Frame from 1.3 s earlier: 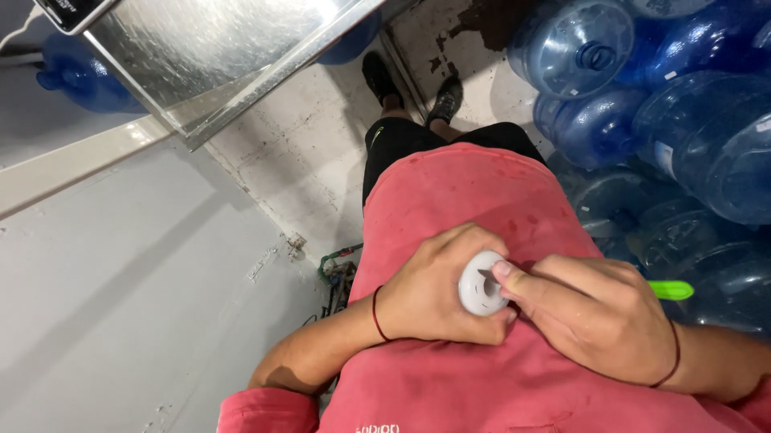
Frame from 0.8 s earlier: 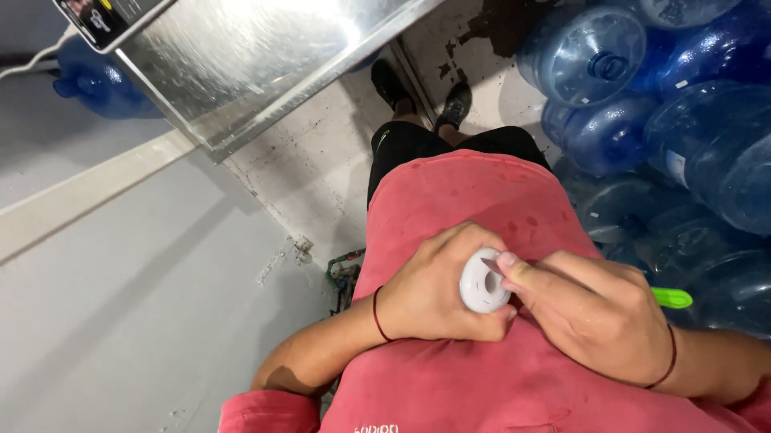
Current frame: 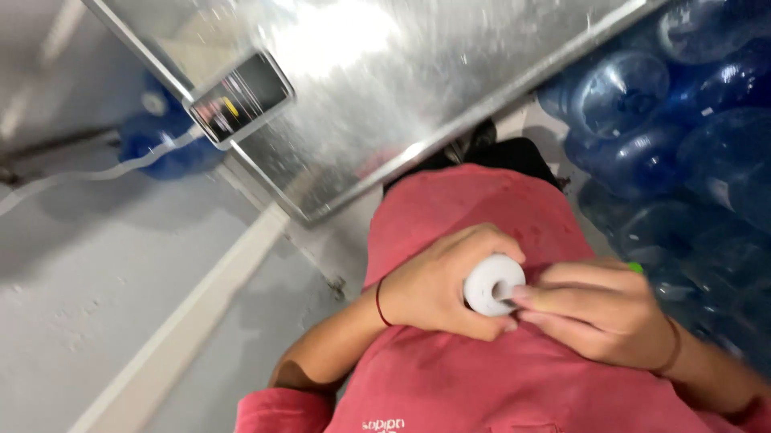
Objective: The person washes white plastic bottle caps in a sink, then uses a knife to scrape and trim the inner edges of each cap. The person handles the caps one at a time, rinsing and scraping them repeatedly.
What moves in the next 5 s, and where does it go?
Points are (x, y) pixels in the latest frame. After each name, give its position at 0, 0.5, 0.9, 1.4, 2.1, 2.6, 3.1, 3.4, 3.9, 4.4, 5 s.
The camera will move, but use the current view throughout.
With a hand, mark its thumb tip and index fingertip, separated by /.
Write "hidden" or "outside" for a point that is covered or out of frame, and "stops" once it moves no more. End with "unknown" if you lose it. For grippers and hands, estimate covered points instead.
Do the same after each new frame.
white plastic bottle cap: (495, 285) (468, 160) (565, 63) outside (550, 44) (490, 114) (583, 37) hidden hidden hidden hidden
green-handled knife: (634, 269) (449, 25) outside stops
small white plastic plug: hidden outside outside outside (610, 9) hidden hidden hidden hidden hidden hidden
white plastic bottle cap: hidden hidden hidden hidden hidden hidden hidden outside outside outside (555, 34)
left hand: (509, 326)/(516, 264) (491, 197)/(462, 128) (617, 89)/(537, 47) outside (512, 16)/(540, 2) (472, 70)/(479, 47) (604, 7)/outside unknown
right hand: (526, 309)/(517, 291) (485, 48)/(460, 13) outside outside (590, 43)/(608, 25) (497, 127)/(473, 48) (598, 47)/outside outside outside unknown

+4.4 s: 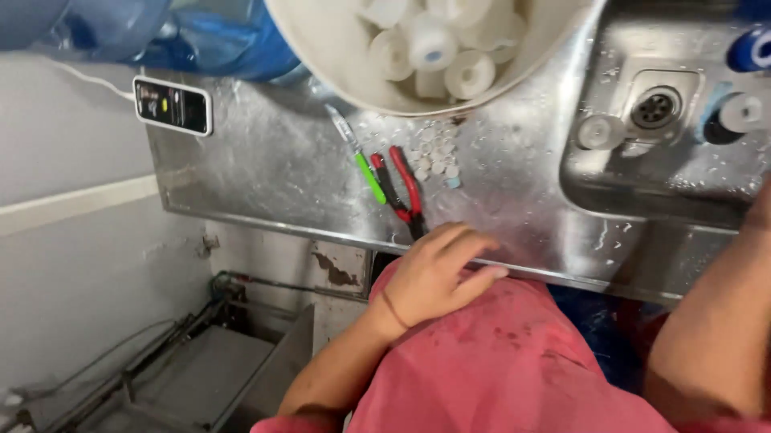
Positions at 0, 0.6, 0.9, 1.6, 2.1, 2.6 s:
white plastic bottle cap: (555, 164) (351, 231) (357, 222) (298, 224) (234, 257) outside
small light blue plastic plug: (454, 183) (422, 206) (402, 219) (322, 237) (190, 265) outside
left hand: (504, 270)/(498, 241) (369, 235)/(331, 213) (324, 197)/(343, 205) (305, 201)/(318, 223) (260, 293)/(228, 244) (443, 9)/(432, 24)

